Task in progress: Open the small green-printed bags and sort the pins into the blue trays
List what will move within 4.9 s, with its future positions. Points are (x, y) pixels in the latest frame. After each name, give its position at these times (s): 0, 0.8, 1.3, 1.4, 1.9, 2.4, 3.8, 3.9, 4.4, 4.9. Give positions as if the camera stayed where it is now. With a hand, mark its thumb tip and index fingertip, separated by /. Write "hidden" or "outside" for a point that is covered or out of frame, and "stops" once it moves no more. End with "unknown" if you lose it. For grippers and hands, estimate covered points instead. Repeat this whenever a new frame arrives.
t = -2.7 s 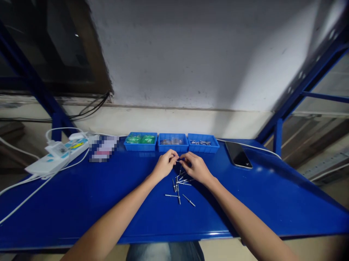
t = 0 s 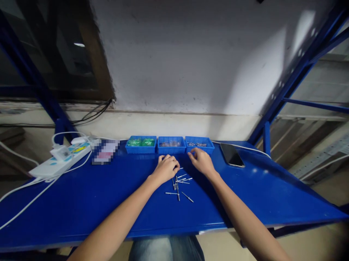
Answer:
silver pin: (179, 169) (176, 161) (179, 165) (176, 161) (176, 159) (199, 148) hidden hidden hidden hidden
left hand: (179, 168)/(179, 170) (179, 160)/(178, 164) (176, 164)/(178, 165) (174, 161)/(177, 159) (173, 156)/(175, 162) (176, 175)/(175, 178) (183, 179)/(185, 177) (184, 182)/(184, 182) (173, 160)/(173, 165) (176, 159)/(175, 166)
right hand: (189, 153)/(191, 153) (189, 153)/(187, 155) (184, 158)/(184, 156) (178, 165)/(178, 163) (180, 161)/(181, 164) (197, 150)/(198, 149) (198, 145)/(200, 147) (197, 149)/(200, 149) (178, 164)/(178, 165) (181, 160)/(182, 164)

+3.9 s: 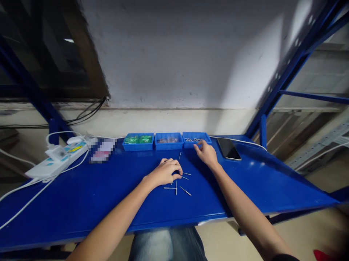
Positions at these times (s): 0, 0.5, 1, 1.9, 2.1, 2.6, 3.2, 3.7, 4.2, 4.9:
silver pin: hidden (170, 177) (170, 177) (170, 177) (170, 177) (170, 177) (170, 177) (170, 177) (170, 177) (169, 161)
silver pin: hidden hidden hidden hidden hidden hidden (169, 158) (171, 157) (182, 145) hidden
left hand: (181, 177)/(181, 177) (170, 156)/(170, 161) (173, 155)/(172, 162) (167, 155)/(169, 158) (168, 155)/(171, 156) (169, 155)/(171, 159) (165, 156)/(168, 157) (169, 154)/(171, 154) (171, 165)/(174, 166) (165, 156)/(169, 158)
right hand: (194, 144)/(197, 144) (175, 160)/(175, 160) (178, 156)/(179, 160) (173, 163)/(172, 160) (174, 160)/(173, 160) (176, 156)/(176, 157) (174, 161)/(173, 156) (175, 158)/(175, 159) (187, 146)/(186, 151) (171, 163)/(172, 163)

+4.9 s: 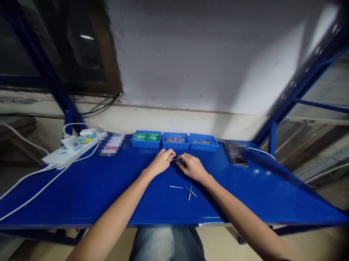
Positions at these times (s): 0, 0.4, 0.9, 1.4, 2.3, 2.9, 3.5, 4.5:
silver pin: (177, 160) (178, 158) (207, 143) hidden hidden hidden hidden hidden
silver pin: (189, 156) (189, 156) (189, 156) (181, 159) (180, 156) (204, 141) hidden hidden
left hand: (172, 155)/(176, 158) (176, 155)/(176, 159) (188, 159)/(186, 154) (176, 160)/(177, 162) (178, 157)/(179, 158) (202, 204)/(209, 180) (178, 158)/(179, 153) (175, 153)/(174, 158)
right hand: (178, 163)/(178, 162) (180, 159)/(181, 160) (205, 143)/(207, 140) (182, 162)/(181, 159) (182, 157)/(184, 164) (204, 142)/(208, 143) (183, 158)/(182, 158) (180, 160)/(180, 155)

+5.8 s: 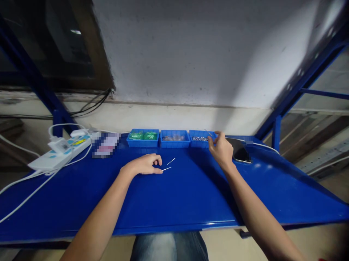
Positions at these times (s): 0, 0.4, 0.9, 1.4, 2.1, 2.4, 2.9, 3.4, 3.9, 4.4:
left hand: (162, 172)/(161, 167) (168, 162)/(169, 165) (172, 158)/(172, 163) (173, 154)/(174, 160) (173, 159)/(173, 162) (175, 158)/(176, 163) (174, 156)/(173, 162) (170, 152)/(172, 159) (172, 157)/(174, 162) (181, 149)/(180, 140)
right hand: (211, 138)/(215, 135) (177, 166)/(176, 160) (180, 162)/(180, 163) (183, 159)/(182, 160) (179, 161)/(180, 156) (178, 162)/(178, 161) (177, 161)/(178, 159) (195, 146)/(194, 146) (211, 143)/(210, 144) (197, 142)/(198, 142)

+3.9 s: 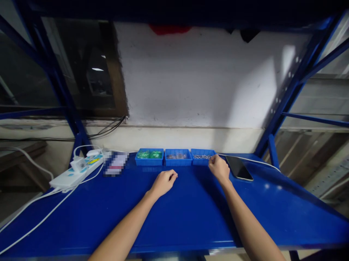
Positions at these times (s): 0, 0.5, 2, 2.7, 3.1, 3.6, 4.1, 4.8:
blue plastic tray: (178, 157) (178, 156) (181, 156) (179, 162) (176, 161) (178, 161) (178, 161) (172, 166)
blue plastic tray: (204, 157) (205, 157) (202, 159) (199, 162) (198, 163) (198, 163) (198, 162) (203, 165)
clear bag of brass pins: (178, 156) (177, 155) (188, 169) (186, 171) (184, 171) (184, 171) (186, 173) (180, 179)
pile of silver pins: (202, 157) (203, 156) (201, 161) (197, 162) (196, 164) (195, 166) (195, 168) (196, 176)
left hand: (176, 174)/(177, 179) (184, 166)/(182, 158) (184, 172)/(190, 167) (181, 174)/(172, 160) (178, 172)/(170, 159) (178, 173)/(169, 159) (178, 173)/(170, 158) (168, 180)/(164, 162)
right hand: (211, 160)/(210, 161) (198, 159)/(199, 159) (212, 157)/(210, 155) (205, 161)/(203, 157) (203, 162)/(201, 159) (202, 164)/(201, 161) (202, 165)/(200, 159) (205, 176)/(203, 167)

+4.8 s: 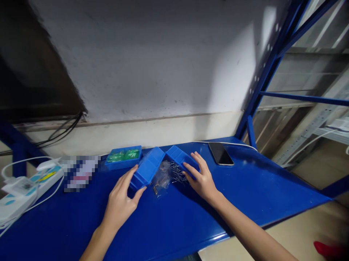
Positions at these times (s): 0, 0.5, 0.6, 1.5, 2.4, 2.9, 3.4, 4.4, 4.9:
blue plastic tray with white label: (123, 158) (123, 158) (123, 158) (123, 158) (123, 158) (123, 158) (124, 159) (112, 163) (178, 182)
blue plastic tray: (148, 169) (156, 148) (160, 147) (156, 147) (155, 154) stops
blue plastic tray: (183, 161) (187, 156) (186, 157) (183, 145) (185, 149) stops
small green-printed bags: (123, 155) (123, 155) (123, 155) (123, 155) (123, 155) (123, 155) (128, 155) (116, 163) (164, 188)
pile of silver pins: (177, 173) (180, 182) stops
left hand: (143, 186)/(136, 167) (153, 149)/(146, 139) (153, 145)/(146, 137) (160, 153)/(162, 149) (167, 158)/(171, 147) (170, 161)/(172, 149) (132, 171)/(139, 143) (119, 176)/(121, 156) (179, 213)/(176, 165)
right hand: (186, 173)/(183, 164) (194, 166)/(201, 149) (196, 168)/(196, 151) (189, 139)/(191, 138) (172, 158)/(170, 149) (171, 158)/(170, 150) (187, 172)/(187, 163) (190, 168)/(190, 169) (170, 203)/(194, 166)

